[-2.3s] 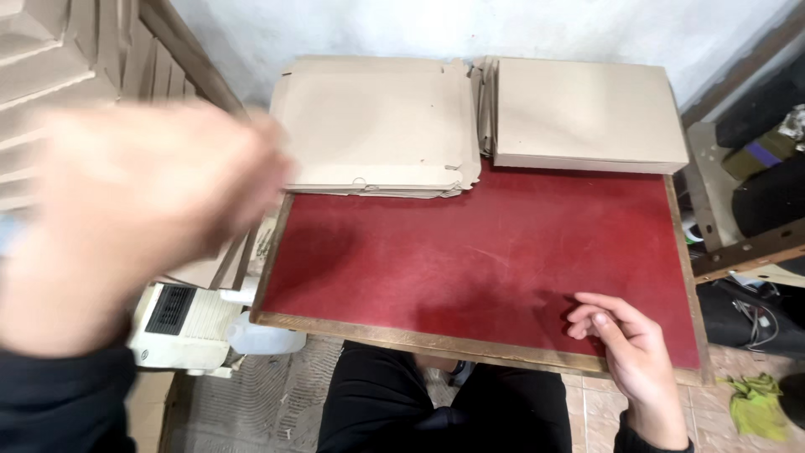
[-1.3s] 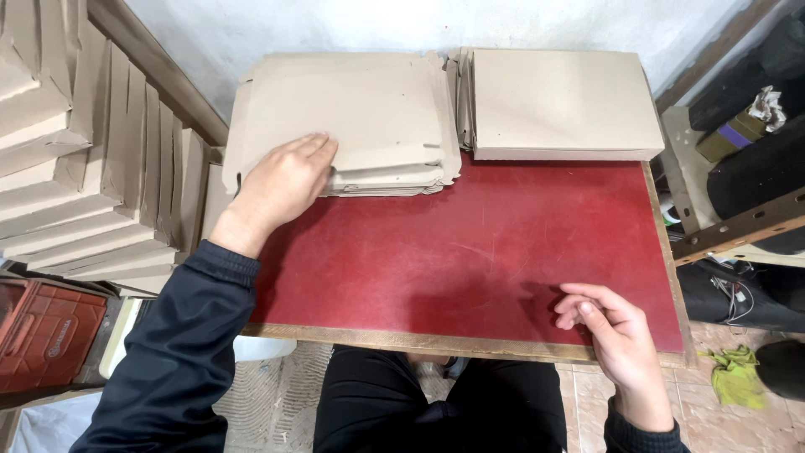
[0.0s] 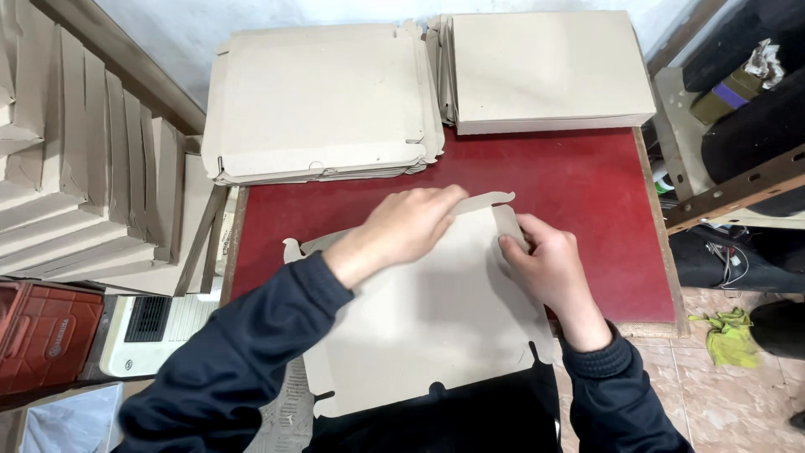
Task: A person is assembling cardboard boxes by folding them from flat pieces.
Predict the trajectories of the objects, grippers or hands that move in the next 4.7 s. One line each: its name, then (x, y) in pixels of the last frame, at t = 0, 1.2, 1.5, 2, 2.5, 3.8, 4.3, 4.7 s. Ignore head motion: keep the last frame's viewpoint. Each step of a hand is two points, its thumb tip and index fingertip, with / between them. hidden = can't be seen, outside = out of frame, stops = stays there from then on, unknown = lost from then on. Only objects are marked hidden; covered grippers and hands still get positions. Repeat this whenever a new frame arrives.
cardboard box blank: (415, 308) (397, 284) (395, 289) (395, 288) (395, 288) (388, 275) stops
left hand: (449, 217)/(460, 203) (527, 258)/(494, 249) (502, 260)/(494, 239) (495, 255)/(490, 258) (503, 259)/(501, 260) (511, 276)/(491, 278) (508, 274)/(486, 279) (493, 301)/(482, 288)
right hand: (505, 242)/(504, 227) (523, 231)/(511, 235) (505, 236)/(505, 225) (504, 229)/(498, 224) (503, 227)/(500, 225) (510, 238)/(501, 233) (512, 230)/(503, 231) (532, 221)/(521, 217)

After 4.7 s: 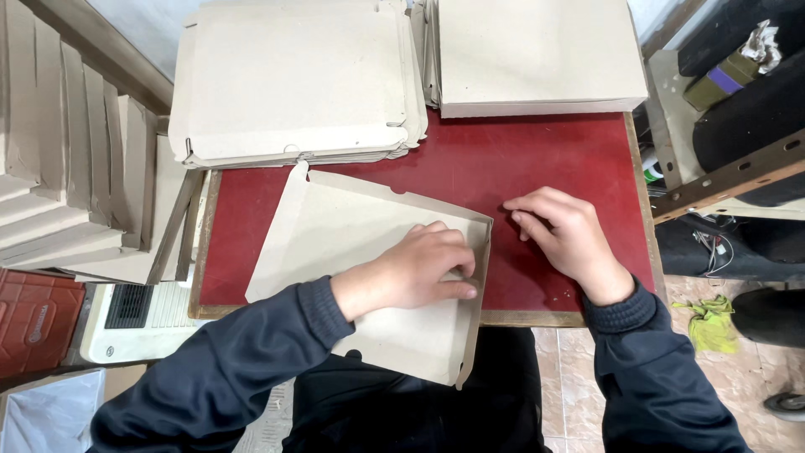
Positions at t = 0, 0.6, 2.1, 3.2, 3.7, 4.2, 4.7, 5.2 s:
cardboard box blank: (372, 264) (372, 265) (384, 253) (381, 254) (380, 256) (382, 260) (423, 275) (446, 268)
left hand: (475, 294)/(464, 280) (435, 377)/(445, 341) (432, 323)/(445, 320) (448, 331)/(450, 330) (450, 331)/(448, 329) (455, 336)/(449, 330) (376, 386)/(392, 332) (393, 374)/(390, 362)
right hand: (517, 212)/(506, 208) (474, 371)/(470, 347) (504, 341)/(513, 351) (473, 339)/(479, 337) (484, 337)/(479, 324) (513, 326)/(488, 322) (567, 309)/(541, 302) (549, 284)/(539, 260)

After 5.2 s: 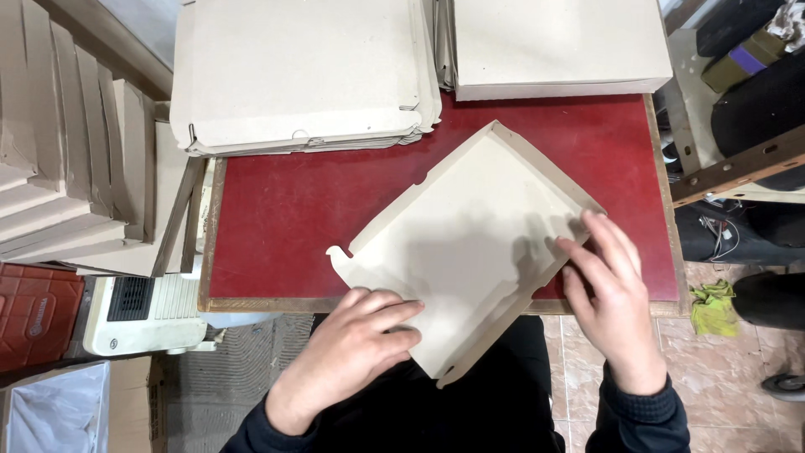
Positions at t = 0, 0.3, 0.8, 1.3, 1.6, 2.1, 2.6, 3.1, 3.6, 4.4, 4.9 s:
cardboard box blank: (465, 249) (474, 244) (481, 224) (481, 212) (482, 210) (482, 208) (484, 207) (483, 211) (483, 209) (485, 213) (493, 254)
left hand: (412, 358)/(410, 346) (445, 363)/(448, 336) (469, 335)/(455, 327) (490, 321)/(468, 313) (491, 315)/(469, 309) (491, 318)/(473, 316) (481, 314)/(479, 322) (490, 318)/(479, 319) (485, 319)/(482, 320) (477, 313)/(474, 319) (467, 377)/(453, 322)
right hand: (571, 265)/(562, 240) (524, 332)/(510, 313) (522, 366)/(524, 353) (521, 337)/(535, 337) (533, 325)/(546, 339) (533, 322)/(537, 334) (534, 325)/(538, 335) (540, 335)/(537, 322) (530, 336)/(523, 321) (554, 328)/(538, 319) (585, 367)/(581, 359)

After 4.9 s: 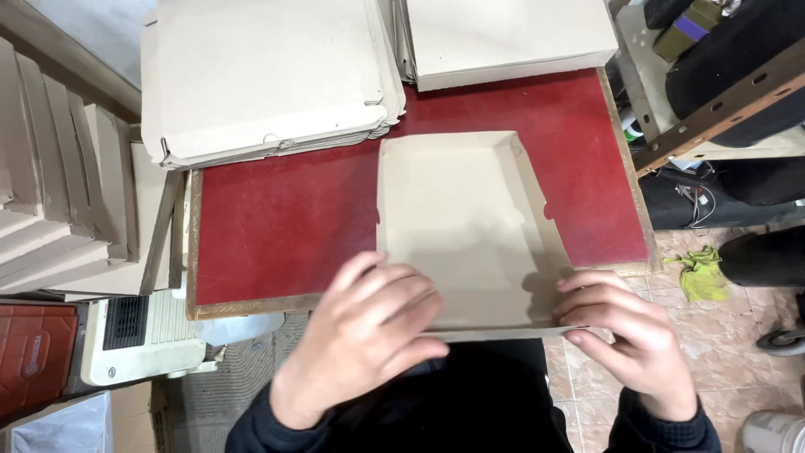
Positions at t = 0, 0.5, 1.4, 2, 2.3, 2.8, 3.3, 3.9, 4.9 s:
cardboard box blank: (468, 237) (421, 268) (407, 244) (407, 249) (404, 247) (408, 242) (404, 242) (462, 224) (527, 199)
left hand: (451, 353)/(434, 304) (437, 329)/(429, 323) (466, 296)/(458, 295) (473, 293)/(472, 302) (469, 291)/(469, 302) (465, 287)/(471, 298) (456, 286)/(472, 296) (425, 313)/(422, 278) (293, 141)/(263, 124)
right hand: (567, 335)/(564, 328) (570, 254)/(564, 232) (540, 328)/(543, 313) (546, 324)/(531, 305) (525, 333)/(516, 286) (524, 322)/(542, 286) (521, 318)/(531, 288) (572, 297)/(585, 278) (614, 268)/(624, 267)

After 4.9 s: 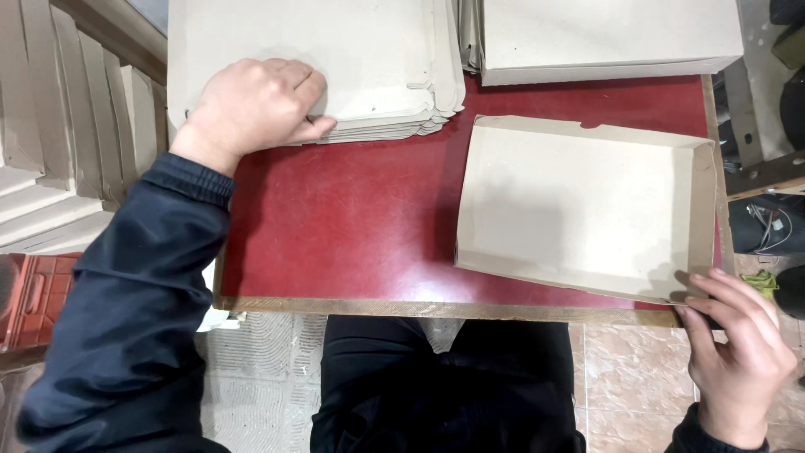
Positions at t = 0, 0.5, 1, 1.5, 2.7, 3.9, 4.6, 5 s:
cardboard box blank: (586, 208) (585, 207) (587, 205) (592, 205) (594, 202) (710, 66) outside outside
flat cardboard box blank: (302, 53) (285, 31) (282, 29) (273, 6) (305, 41) (300, 50) (295, 42) (305, 50)
left hand: (334, 117)/(305, 95) (287, 33)/(300, 41) (309, 40)/(313, 44) outside/(300, 9) (339, 108)/(332, 65) (324, 137)/(320, 72) (297, 93)/(312, 72) (294, 79)/(310, 77)
right hand: (678, 300)/(691, 302) (677, 298)/(691, 300) (679, 296)/(694, 296) (683, 296)/(696, 297) (671, 301)/(702, 283) outside/(804, 197) (739, 71)/(753, 27) (729, 86)/(724, 56)

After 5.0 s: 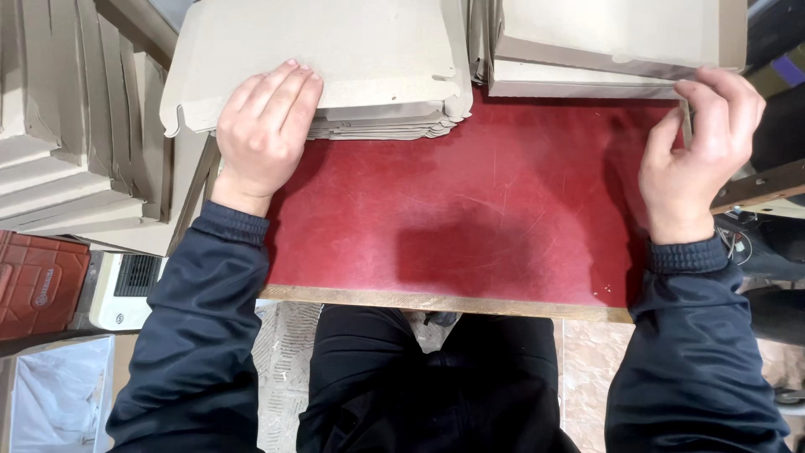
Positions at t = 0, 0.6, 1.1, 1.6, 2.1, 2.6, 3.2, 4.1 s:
flat cardboard box blank: (314, 55) (324, 67) (322, 68) (323, 59) (320, 59) (324, 54) (333, 75) (332, 74)
left hand: (302, 80)/(317, 80) (325, 126)/(339, 115) (275, 142)/(238, 80) (286, 139)/(229, 58) (285, 144)/(243, 78) (271, 135)/(225, 72) (313, 174)/(271, 87) (316, 165)/(317, 104)
right hand: (684, 116)/(680, 89) (677, 117)/(671, 90) (491, 180)/(488, 155) (379, 154)/(412, 77) (392, 143)/(397, 92) (407, 131)/(411, 84) (410, 137)/(425, 82) (432, 162)/(434, 112)

